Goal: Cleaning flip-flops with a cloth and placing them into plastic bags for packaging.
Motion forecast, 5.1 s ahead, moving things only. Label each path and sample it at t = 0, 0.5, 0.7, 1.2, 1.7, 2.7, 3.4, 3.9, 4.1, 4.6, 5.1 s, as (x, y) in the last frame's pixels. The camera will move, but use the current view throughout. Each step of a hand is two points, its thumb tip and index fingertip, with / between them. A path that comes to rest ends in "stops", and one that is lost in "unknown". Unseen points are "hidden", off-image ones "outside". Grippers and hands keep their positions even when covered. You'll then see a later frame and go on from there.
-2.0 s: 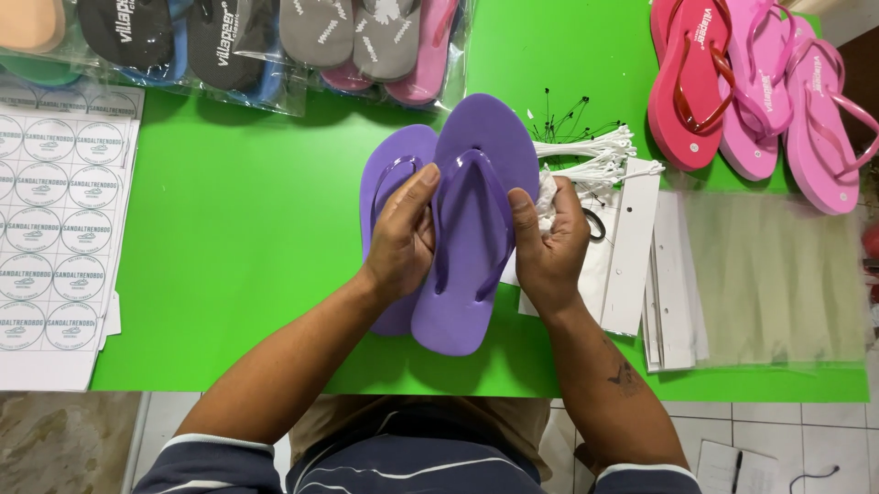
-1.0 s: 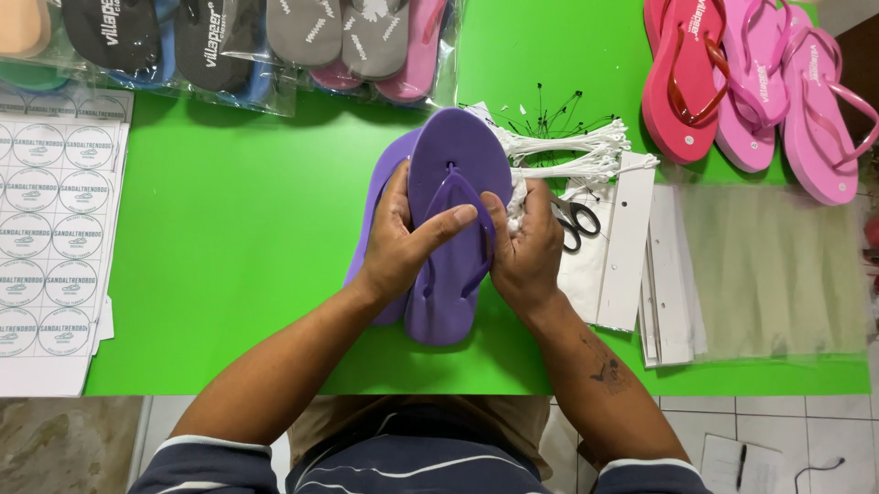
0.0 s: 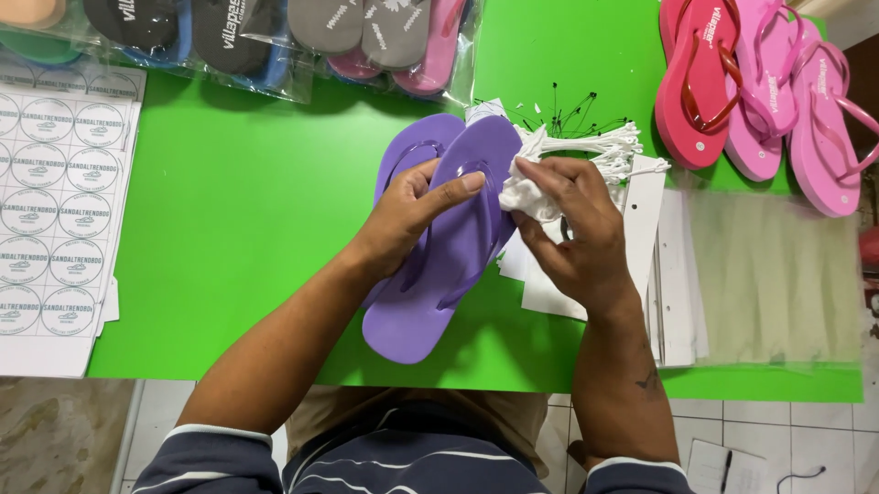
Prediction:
purple flip-flop: (449, 243) (477, 231) (489, 251) (474, 220) (484, 234) (462, 200) (490, 235) (498, 260) (495, 259) (476, 211) (481, 210)
crumpled white cloth: (529, 192) (563, 189) (594, 179) (549, 198) (566, 181) (539, 188) (585, 189) (560, 190) (587, 175) (549, 190) (528, 201)
left hand: (487, 180)/(481, 184) (479, 189)/(499, 169) (504, 222)/(531, 202) (467, 184)/(489, 163) (492, 203)/(516, 180) (443, 175)/(464, 151) (501, 264)/(508, 175) (504, 287)/(528, 206) (506, 281)/(530, 201) (475, 181)/(495, 159) (463, 188)/(481, 164)
right hand: (516, 207)/(522, 161) (540, 181)/(547, 161) (574, 174)/(593, 159) (527, 190)/(540, 176) (546, 179)/(567, 170) (515, 195)/(534, 183) (563, 187)/(584, 180) (535, 190)/(561, 178) (567, 171)/(590, 166) (529, 191)/(553, 186) (511, 196)/(531, 191)

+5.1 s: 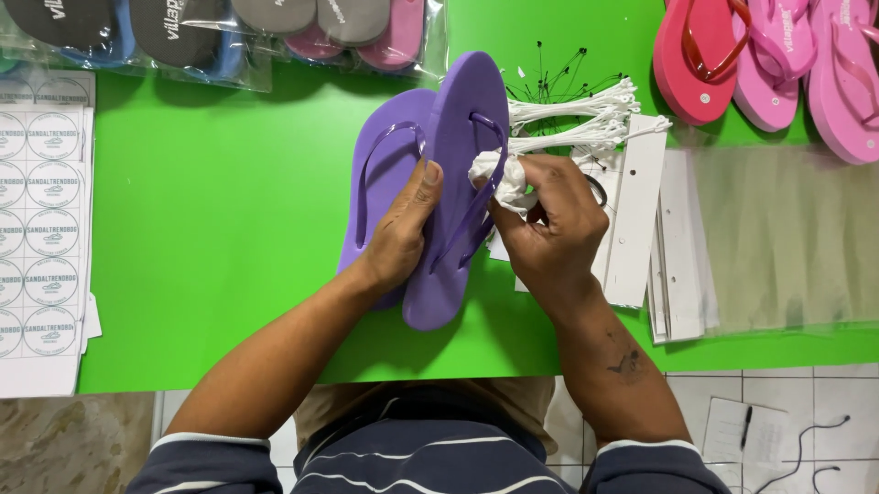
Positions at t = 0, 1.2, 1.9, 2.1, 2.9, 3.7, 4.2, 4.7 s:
purple flip-flop: (457, 192) (398, 140) (389, 135) (397, 145) (424, 158) (461, 210) (443, 195) (477, 240)
crumpled white cloth: (503, 180) (413, 271) (430, 269) (432, 243) (467, 266) (517, 165) (509, 182) (598, 136)
left hand: (433, 170)/(455, 141) (347, 137)/(352, 104) (310, 114)/(327, 88) (343, 119)/(391, 92) (452, 195)/(436, 167) (456, 238)/(473, 198) (444, 213)/(453, 178) (473, 256)/(497, 228)
right hand: (484, 175)/(504, 168) (397, 280)/(407, 256) (406, 285)/(420, 265) (407, 255)/(424, 230) (433, 266)/(461, 250) (495, 160)/(512, 149) (485, 179)/(497, 165) (574, 116)/(608, 120)

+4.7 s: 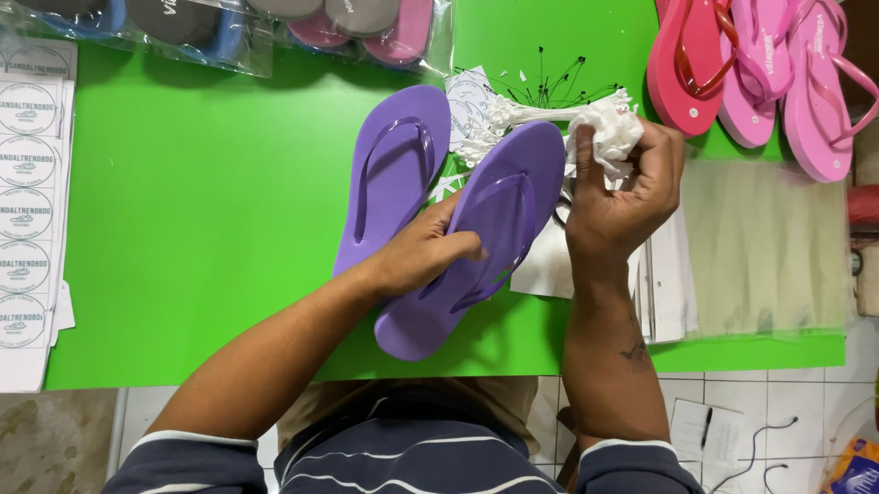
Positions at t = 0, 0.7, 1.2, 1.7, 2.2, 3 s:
purple flip-flop: (481, 240) (465, 253) (473, 249) (453, 201) (447, 190) (383, 138)
crumpled white cloth: (606, 144) (496, 236) (571, 156) (535, 172) (514, 178) (454, 279)
left hand: (477, 256)/(501, 230) (504, 260)/(515, 196) (503, 259)/(506, 221) (434, 159)/(477, 164) (418, 155)/(472, 146) (337, 154)/(309, 114)
right hand: (584, 123)/(616, 129) (473, 239)/(487, 222) (545, 147)/(577, 144) (507, 173)/(535, 169) (490, 187)/(512, 177) (434, 305)/(438, 275)

